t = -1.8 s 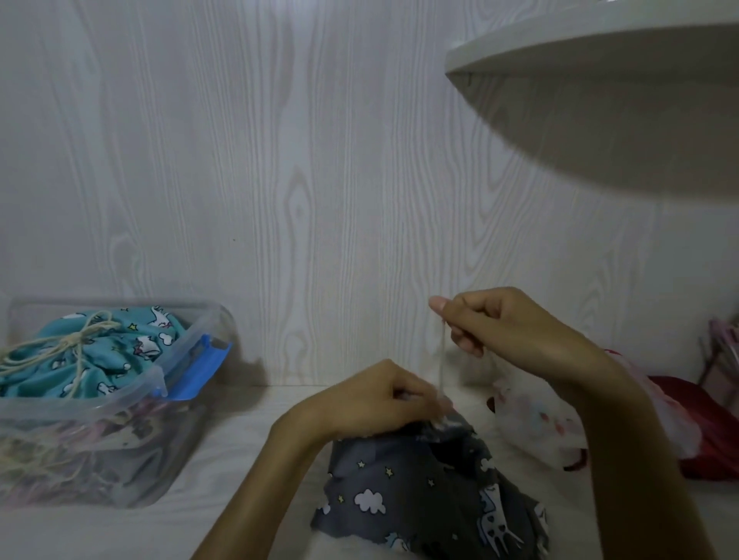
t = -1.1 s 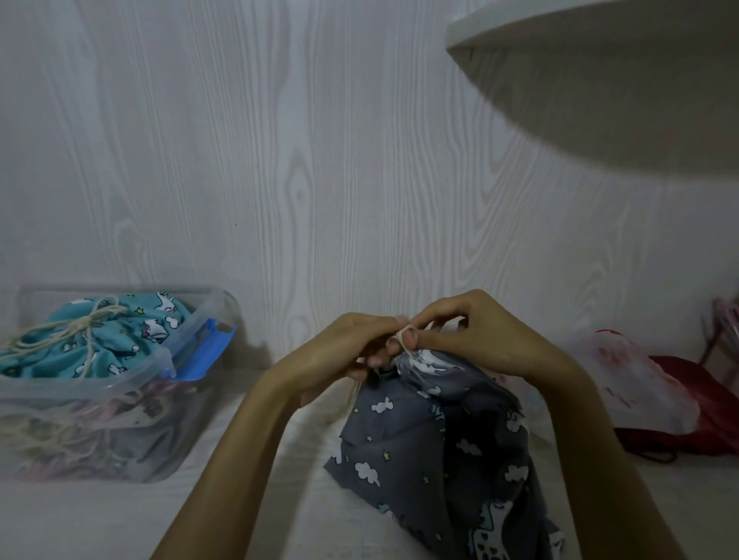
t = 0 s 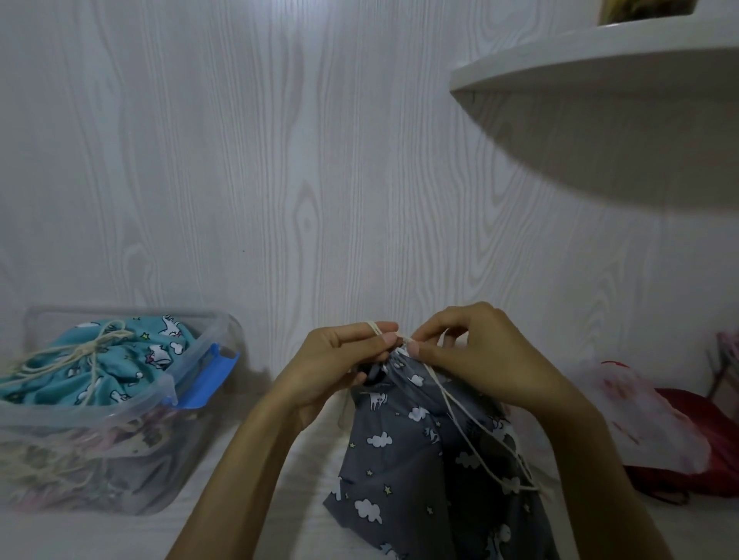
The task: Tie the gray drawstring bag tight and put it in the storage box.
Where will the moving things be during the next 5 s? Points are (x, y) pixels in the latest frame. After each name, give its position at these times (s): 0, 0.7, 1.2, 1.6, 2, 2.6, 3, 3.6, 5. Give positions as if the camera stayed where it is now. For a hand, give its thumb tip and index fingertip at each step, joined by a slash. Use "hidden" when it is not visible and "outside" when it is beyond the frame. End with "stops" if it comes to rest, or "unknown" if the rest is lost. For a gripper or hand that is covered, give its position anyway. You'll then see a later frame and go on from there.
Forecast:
gray patterned drawstring bag: (433, 464) (431, 468) (429, 455) (423, 457) (424, 446) (423, 467) (408, 433) (425, 443) (432, 486)
left hand: (399, 339)/(406, 332) (392, 357)/(396, 339) (397, 335)/(395, 332) (401, 331)/(402, 341) (362, 314)/(359, 324) (396, 350)/(396, 354) (377, 287)/(384, 291) (353, 309)/(357, 309) (443, 400)/(429, 438)
right hand: (403, 344)/(404, 346) (399, 351)/(396, 360) (398, 343)/(388, 352) (429, 326)/(435, 330) (508, 334)/(502, 312) (397, 365)/(395, 364) (405, 291)/(405, 288) (427, 316)/(438, 348) (434, 330)/(423, 306)

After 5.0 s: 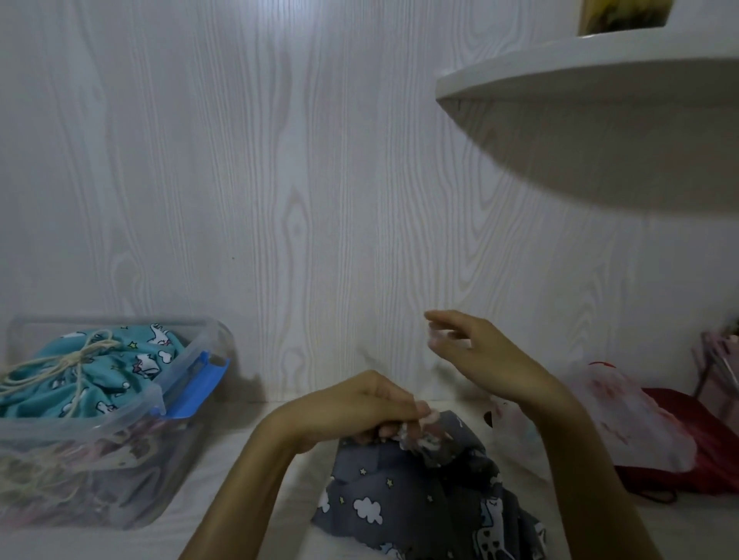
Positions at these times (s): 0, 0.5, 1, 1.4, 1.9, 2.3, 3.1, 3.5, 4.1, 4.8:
gray patterned drawstring bag: (423, 491) (422, 469) (419, 466) (421, 463) (420, 466) (419, 469) (418, 465) (416, 464) (417, 457) (419, 467)
left hand: (433, 404)/(419, 442) (391, 352)/(389, 390) (386, 343)/(400, 370) (376, 340)/(386, 341) (380, 355)/(387, 350) (378, 360)/(382, 350) (388, 330)/(380, 331) (380, 331)/(376, 327) (374, 334)/(370, 332) (376, 354)/(380, 369)
right hand: (424, 334)/(413, 311) (399, 357)/(400, 360) (454, 360)/(430, 294) (404, 354)/(400, 352) (383, 350)/(364, 344) (381, 361)/(378, 363) (392, 344)/(375, 335) (387, 337)/(379, 338) (410, 334)/(416, 351) (438, 318)/(449, 369)

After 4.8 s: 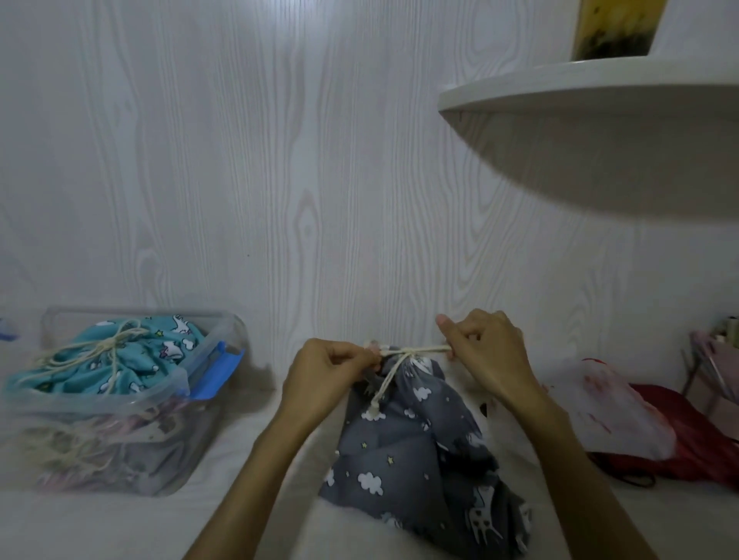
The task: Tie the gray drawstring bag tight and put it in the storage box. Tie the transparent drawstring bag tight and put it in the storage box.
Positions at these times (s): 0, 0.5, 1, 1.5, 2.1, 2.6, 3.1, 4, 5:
gray patterned drawstring bag: (418, 455) (417, 476) (316, 351) (62, 284) (49, 375) (29, 373) stops
transparent bag with red drawstring: (600, 410) (600, 410) (600, 410) (600, 410) (600, 410) (600, 410) (573, 415) (496, 388) (361, 452)
left hand: (380, 347)/(383, 361) (389, 485)/(385, 490) (273, 371)/(265, 368) outside outside/(6, 386) (96, 336)/(120, 331) (511, 439)/(499, 407) (472, 365)/(469, 356) (342, 504)/(332, 490)
right hand: (437, 315)/(446, 362) (483, 558)/(434, 468) (373, 378)/(351, 356) (118, 284)/(78, 273) (104, 345)/(91, 341) (248, 357)/(228, 363) (617, 472)/(589, 442) (566, 311)/(569, 318) (422, 490)/(418, 449)

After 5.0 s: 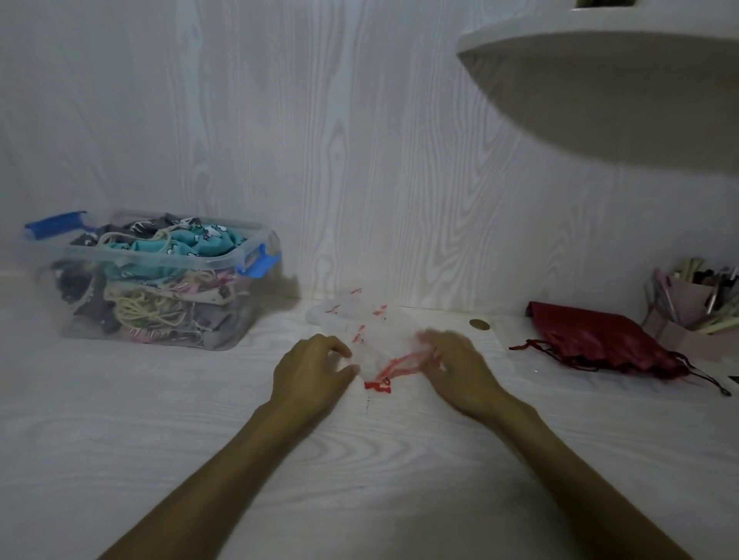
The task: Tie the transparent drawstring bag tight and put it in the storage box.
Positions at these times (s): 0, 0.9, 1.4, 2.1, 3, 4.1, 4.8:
transparent bag with red drawstring: (372, 335) (392, 347) (386, 345) (395, 344) (390, 345) (374, 343) (369, 339)
left hand: (358, 357)/(350, 352) (393, 373)/(357, 364) (360, 373)/(355, 372) (317, 323)/(298, 337) (368, 369)/(348, 348) (323, 347)/(322, 354) (334, 321)/(341, 334)
right hand: (418, 355)/(417, 333) (460, 346)/(462, 334) (437, 369)/(440, 345) (464, 335)/(476, 343) (444, 371)/(447, 332) (427, 360)/(423, 381) (382, 372)/(369, 385)

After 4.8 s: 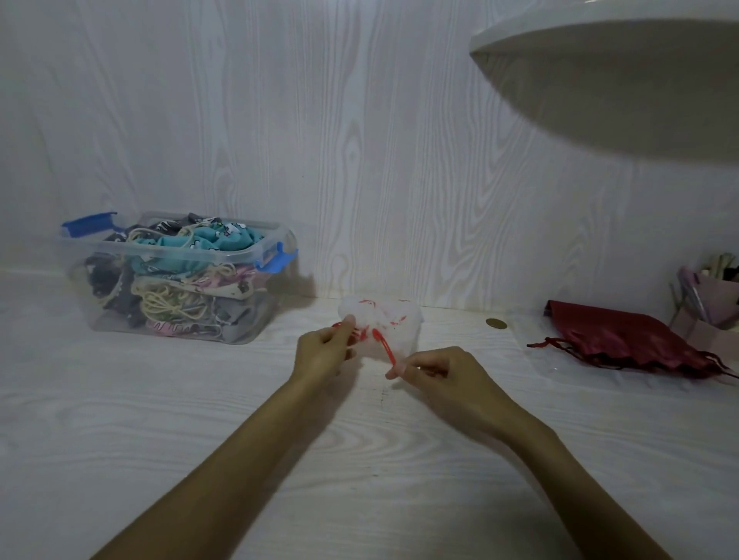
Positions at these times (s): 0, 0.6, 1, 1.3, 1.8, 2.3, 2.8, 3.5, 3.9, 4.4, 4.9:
transparent bag with red drawstring: (383, 327) (363, 327) (372, 340) (377, 353) (392, 353) (392, 346) (395, 347) (391, 339) (390, 348) (395, 358) (398, 345)
left hand: (349, 314)/(356, 329) (318, 315)/(339, 333) (347, 314)/(364, 321) (368, 342)/(380, 350) (400, 353)/(421, 381) (402, 355)/(416, 380) (390, 332)/(400, 338) (396, 361)/(401, 349) (382, 349)/(377, 330) (388, 336)/(386, 322) (380, 324)/(393, 315)
right hand: (397, 362)/(383, 376) (364, 324)/(355, 348) (374, 341)/(377, 361) (399, 332)/(401, 362) (398, 304)/(383, 284) (410, 325)/(405, 342) (436, 288)/(429, 316) (416, 318)/(400, 315) (392, 347)/(387, 349) (390, 343)/(379, 339) (446, 288)/(450, 310)

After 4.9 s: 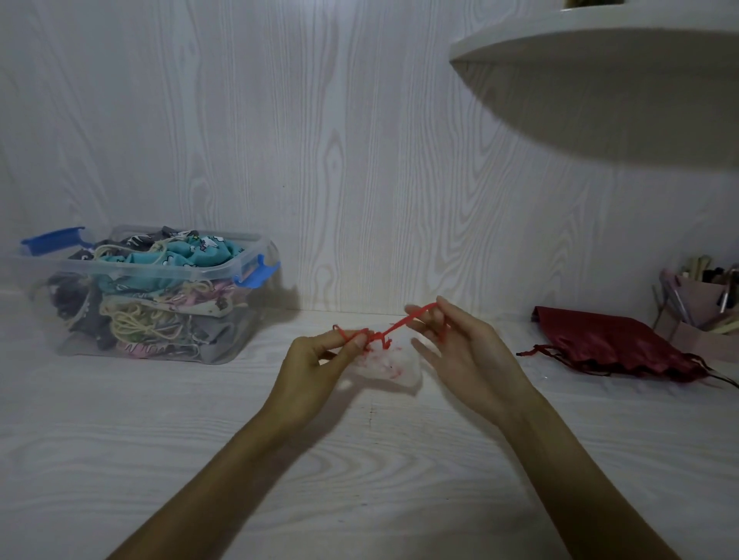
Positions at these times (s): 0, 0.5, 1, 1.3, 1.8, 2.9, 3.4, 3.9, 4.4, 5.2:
transparent bag with red drawstring: (386, 361) (380, 360) (377, 371) (378, 381) (391, 387) (389, 366) (388, 363) (382, 372) (387, 380) (393, 364)
left hand: (366, 340)/(379, 331) (335, 311)/(357, 324) (344, 326)/(363, 339) (372, 376)/(392, 386) (378, 356)/(388, 394) (373, 345)/(384, 346) (376, 369)/(379, 351) (363, 354)/(361, 334) (368, 348)/(363, 341) (349, 363)/(342, 350)
right hand: (433, 300)/(438, 324) (415, 316)/(422, 337) (375, 353)/(394, 371) (379, 336)/(386, 367) (380, 360)/(375, 328) (393, 343)/(386, 354) (394, 344)/(378, 337) (375, 360)/(366, 360) (375, 352)/(363, 344) (422, 341)/(420, 323)

